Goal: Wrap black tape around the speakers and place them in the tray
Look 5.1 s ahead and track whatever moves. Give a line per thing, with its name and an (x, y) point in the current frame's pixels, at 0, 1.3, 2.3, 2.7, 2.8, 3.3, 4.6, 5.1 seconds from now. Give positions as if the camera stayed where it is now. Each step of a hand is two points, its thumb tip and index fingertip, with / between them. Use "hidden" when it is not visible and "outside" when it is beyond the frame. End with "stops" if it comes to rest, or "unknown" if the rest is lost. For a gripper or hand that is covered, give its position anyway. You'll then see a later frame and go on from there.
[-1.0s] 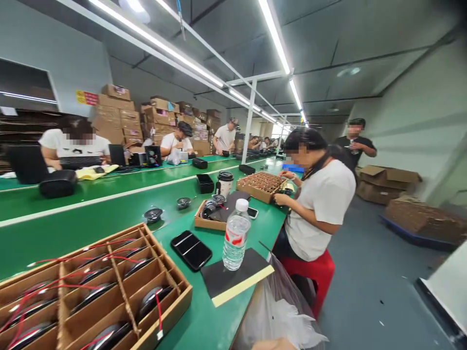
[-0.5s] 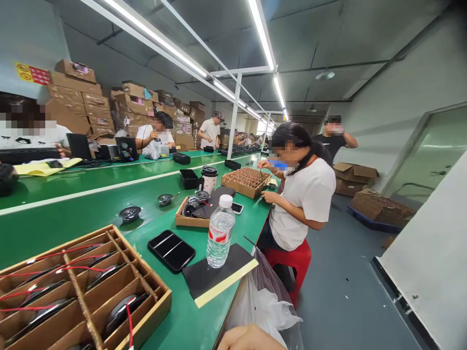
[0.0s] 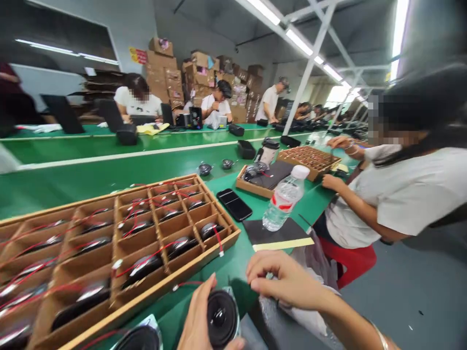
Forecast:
black tape strip: hidden (212, 288) (237, 289) (266, 275) (262, 280) (241, 305) (248, 296) (234, 279)
left hand: (224, 329)/(211, 281) (226, 344)/(208, 282) (229, 341)/(210, 281) (225, 340)/(210, 284) (224, 337)/(213, 290) (218, 341)/(206, 294) (224, 344)/(216, 299) (221, 339)/(209, 290)
right hand: (249, 287)/(251, 294) (218, 288)/(217, 298) (246, 291)/(247, 286) (286, 263)/(288, 268) (301, 260)/(306, 269) (280, 280)/(263, 259) (222, 282)/(232, 284) (222, 283)/(238, 286)

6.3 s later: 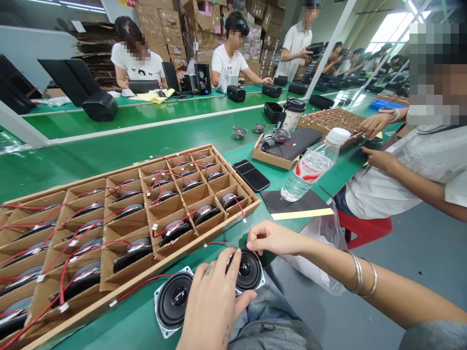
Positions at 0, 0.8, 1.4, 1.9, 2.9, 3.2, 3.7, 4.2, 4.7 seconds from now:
black tape strip: (252, 249) (261, 245) (286, 249) (285, 247) (286, 241) (289, 244) (298, 261) (302, 291) (276, 295)
left hand: (236, 283)/(240, 252) (241, 284)/(241, 250) (241, 285)/(240, 250) (243, 287)/(242, 251) (243, 290)/(245, 251) (242, 291)/(243, 250) (243, 291)/(247, 251) (244, 289)/(250, 250) (241, 283)/(255, 255)
right hand: (247, 247)/(257, 250) (281, 246)/(271, 246) (310, 256)/(292, 246) (333, 258)/(335, 256) (336, 240)/(328, 238) (328, 241)/(328, 242) (343, 277)/(349, 276) (357, 349)/(357, 335) unknown

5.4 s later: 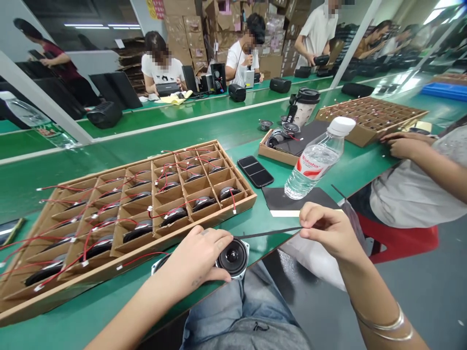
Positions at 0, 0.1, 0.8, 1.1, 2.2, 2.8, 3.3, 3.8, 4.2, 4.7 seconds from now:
black tape strip: (269, 232) (266, 232) (273, 259) (269, 277) (257, 232) (260, 239) (264, 251) (262, 261) (259, 262) (252, 239)
left hand: (230, 282)/(233, 241) (231, 281)/(230, 242) (229, 277)/(236, 240) (229, 274)/(239, 239) (232, 278)/(239, 242) (236, 278)/(238, 239) (235, 275)/(242, 237) (235, 273)/(248, 240) (240, 278)/(250, 245) (251, 278)/(234, 225)
right hand: (297, 232)/(305, 231) (297, 231)/(305, 231) (297, 283)/(308, 284) (288, 315)/(301, 316) (277, 235)/(286, 231) (279, 248)/(288, 246) (276, 271)/(287, 270) (267, 287)/(277, 285) (266, 291)/(265, 273) (260, 240)/(257, 238)

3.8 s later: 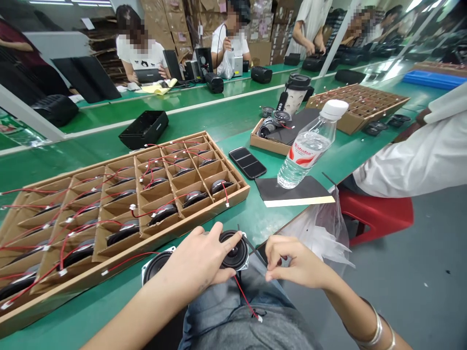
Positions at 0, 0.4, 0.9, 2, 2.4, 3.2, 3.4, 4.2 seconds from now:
black tape strip: (257, 253) (254, 253) (246, 232) (246, 239) (245, 237) (249, 243) (248, 245) hidden
left hand: (230, 267)/(242, 233) (235, 271)/(244, 237) (247, 270)/(227, 219) (240, 270)/(236, 235) (239, 266)/(229, 235) (241, 266)/(236, 237) (242, 267)/(242, 239) (244, 286)/(238, 236)
right hand: (263, 278)/(273, 274) (262, 281)/(260, 264) (255, 232)/(251, 231) (255, 244)/(253, 245) (251, 240)/(250, 241) (254, 247)/(251, 247) (253, 251)/(250, 251) (261, 274)/(249, 259)

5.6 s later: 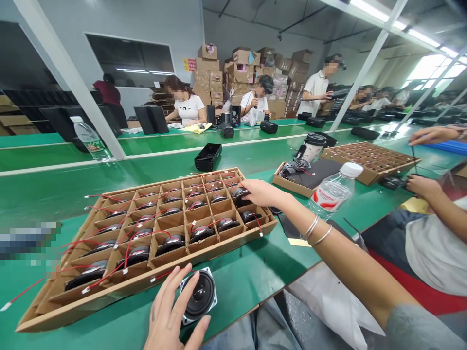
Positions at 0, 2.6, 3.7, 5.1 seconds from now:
black speaker with red wire: (198, 295) (209, 311) (221, 317) (223, 310)
black tape strip: hidden hidden (228, 290) (264, 290)
left hand: (197, 305)/(199, 275) (211, 331)/(206, 284) outside/(205, 266) (224, 325)/(223, 285)
right hand: (245, 198)/(239, 194) (285, 325)/(287, 328) (222, 285)/(225, 295) (303, 300)/(304, 306)

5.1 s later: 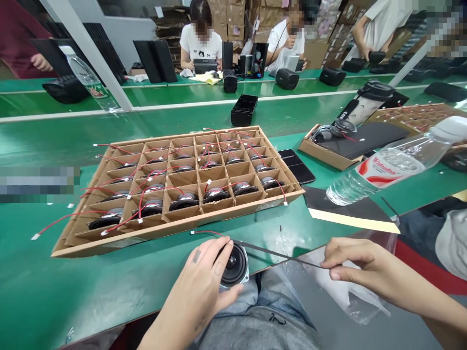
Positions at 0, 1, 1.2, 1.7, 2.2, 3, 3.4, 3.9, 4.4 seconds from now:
black tape strip: (279, 255) (266, 298) (269, 296) (287, 258) (282, 259) (273, 294) (263, 292) (266, 254) (264, 232)
left hand: (235, 277)/(235, 245) (231, 274)/(245, 249) (234, 276)/(244, 248) (225, 298)/(241, 249) (233, 303)/(238, 246) (235, 297)/(250, 251) (237, 294)/(252, 251) (249, 288)/(234, 230) (231, 288)/(244, 228)

